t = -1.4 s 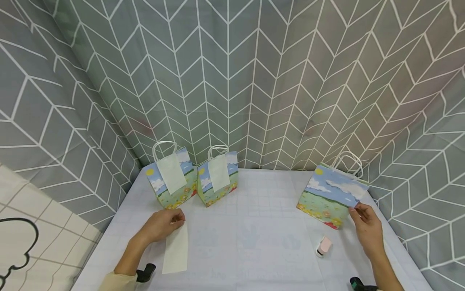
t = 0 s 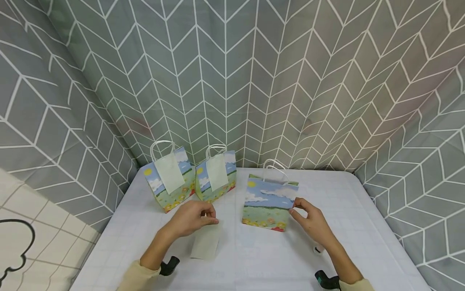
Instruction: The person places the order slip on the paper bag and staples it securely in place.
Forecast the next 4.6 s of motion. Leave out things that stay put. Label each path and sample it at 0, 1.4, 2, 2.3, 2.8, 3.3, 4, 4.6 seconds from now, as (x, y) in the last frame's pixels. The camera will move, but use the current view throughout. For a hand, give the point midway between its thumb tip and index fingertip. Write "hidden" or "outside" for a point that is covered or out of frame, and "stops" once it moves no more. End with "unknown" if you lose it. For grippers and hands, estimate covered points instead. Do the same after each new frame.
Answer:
colorful landscape-print paper bag: (269, 203) (251, 210) (247, 212) (245, 214) stops
white paper order slip: (208, 239) (237, 214) (244, 211) stops
left hand: (213, 224) (232, 208) (234, 202) (235, 199) (236, 199) stops
right hand: (290, 210) (272, 213) (267, 216) (266, 217) (265, 218) (265, 218) (265, 217) (264, 201)

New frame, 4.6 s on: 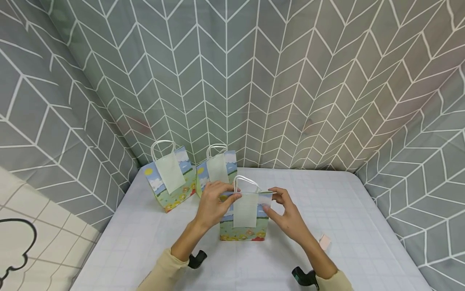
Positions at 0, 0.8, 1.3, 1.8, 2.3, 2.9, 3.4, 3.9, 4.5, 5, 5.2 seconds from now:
right hand: (265, 201) (250, 197) (251, 197) (250, 197) (251, 196) (265, 198) (290, 209) (310, 219) (324, 242) stops

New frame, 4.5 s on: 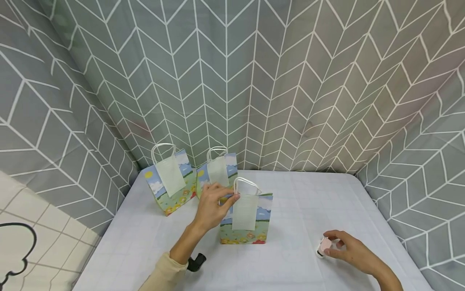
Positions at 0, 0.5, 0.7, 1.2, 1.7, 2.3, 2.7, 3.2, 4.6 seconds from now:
small pink stapler: (324, 247) (325, 247) (325, 248) (325, 248) (322, 247) (319, 240) (309, 219) (287, 191) (246, 192)
right hand: (325, 244) (327, 246) (326, 247) (324, 247) (322, 248) (320, 240) (308, 215) (283, 192) (241, 193)

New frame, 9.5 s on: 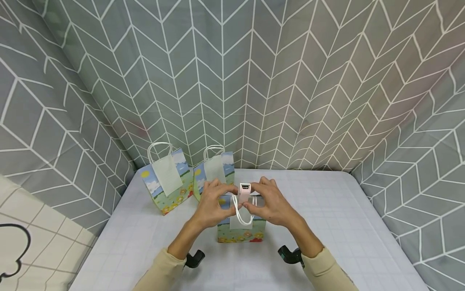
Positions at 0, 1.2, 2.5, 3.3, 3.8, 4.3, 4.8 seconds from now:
colorful landscape-print paper bag: (241, 218) (241, 219) (231, 221) (198, 223) (179, 220) (167, 213) (159, 212)
white paper order slip: (241, 213) (241, 214) (231, 216) (198, 216) (179, 213) (166, 207) (157, 205)
small pink stapler: (244, 194) (244, 194) (266, 184) (292, 198) (299, 204) (308, 212) (315, 213)
left hand: (239, 201) (237, 201) (221, 205) (185, 204) (162, 202) (145, 199) (137, 196)
right hand: (240, 201) (241, 201) (262, 191) (289, 201) (298, 207) (308, 216) (317, 215)

